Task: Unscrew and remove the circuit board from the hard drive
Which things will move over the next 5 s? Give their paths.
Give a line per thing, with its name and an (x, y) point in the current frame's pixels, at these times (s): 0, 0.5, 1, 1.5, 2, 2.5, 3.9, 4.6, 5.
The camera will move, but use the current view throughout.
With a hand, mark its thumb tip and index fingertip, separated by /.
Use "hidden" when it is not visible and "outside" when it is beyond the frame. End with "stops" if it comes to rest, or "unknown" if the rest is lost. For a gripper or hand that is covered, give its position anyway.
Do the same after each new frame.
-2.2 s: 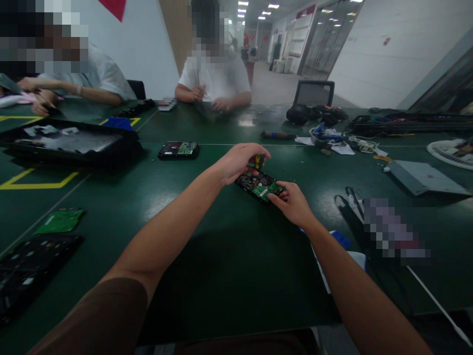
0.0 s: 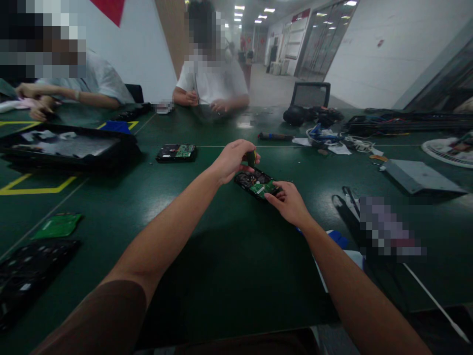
left hand: (255, 147)/(256, 148) (257, 147)/(260, 150) (259, 150)/(263, 154) (259, 150)/(262, 153) (259, 150)/(263, 154) (256, 147)/(260, 150) (260, 144)/(259, 151) (264, 147)/(259, 154) (262, 147)/(262, 156)

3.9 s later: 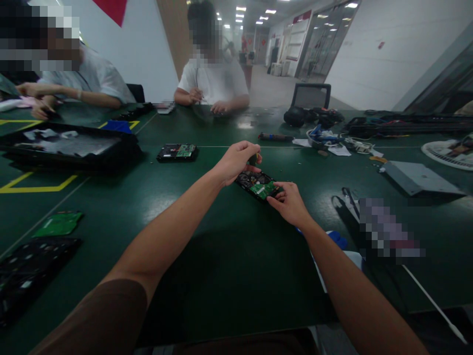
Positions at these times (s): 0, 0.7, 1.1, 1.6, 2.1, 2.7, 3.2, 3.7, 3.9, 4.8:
left hand: (261, 145)/(260, 151) (265, 148)/(260, 154) (263, 148)/(263, 157) (264, 149)/(262, 158) (267, 151)/(261, 157) (262, 146)/(261, 149) (263, 147)/(262, 149) (268, 154)/(266, 157) (266, 153)/(263, 158) (260, 143)/(265, 154)

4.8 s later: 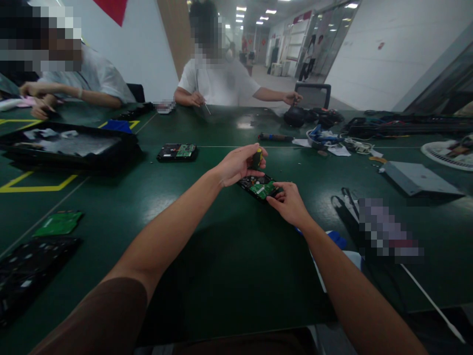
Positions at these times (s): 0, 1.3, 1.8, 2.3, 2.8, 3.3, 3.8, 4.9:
left hand: (261, 143)/(265, 154) (267, 152)/(267, 155) (260, 152)/(267, 154) (262, 151)/(263, 155) (264, 150)/(266, 156) (262, 154)/(258, 159) (269, 157)/(267, 160) (261, 152)/(256, 156)

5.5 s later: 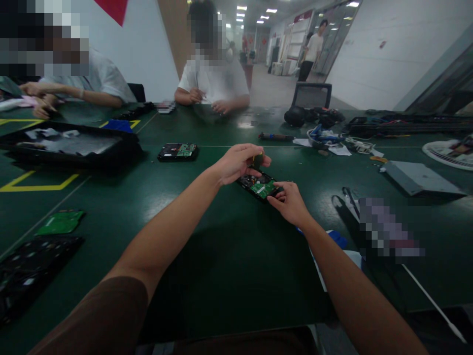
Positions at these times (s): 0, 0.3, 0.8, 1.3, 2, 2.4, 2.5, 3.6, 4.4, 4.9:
yellow and black screwdriver: (258, 161) (248, 159) (248, 160) (263, 168) (247, 159) (251, 158) (251, 158) (252, 158) (253, 161) (257, 166)
left hand: (264, 148)/(264, 153) (255, 147)/(257, 154) (262, 152)/(256, 153) (269, 158)/(272, 160) (251, 148)/(254, 152) (256, 148)/(260, 152) (256, 147)/(260, 152) (255, 145)/(260, 153) (258, 149)/(262, 156) (264, 155)/(264, 160)

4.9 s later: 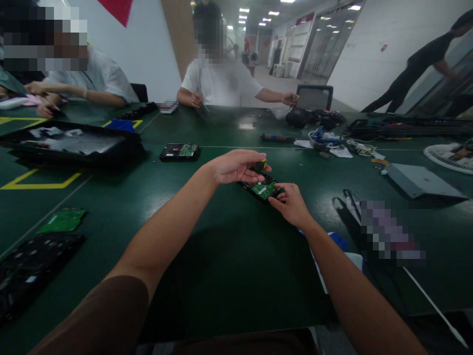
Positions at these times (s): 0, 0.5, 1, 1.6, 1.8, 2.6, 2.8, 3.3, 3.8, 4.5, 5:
yellow and black screwdriver: (259, 167) (252, 168) (258, 166) (260, 166) (255, 169) (257, 166) (258, 166) (262, 162) (257, 160) (260, 157) (261, 157)
left hand: (266, 156)/(266, 161) (258, 159)/(262, 164) (266, 160)/(265, 162) (266, 156)/(269, 167) (265, 160)/(265, 163) (269, 158)/(264, 157) (271, 156)/(267, 158) (265, 152)/(275, 154) (268, 166)/(268, 155) (258, 158)/(269, 141) (266, 162)/(270, 149)

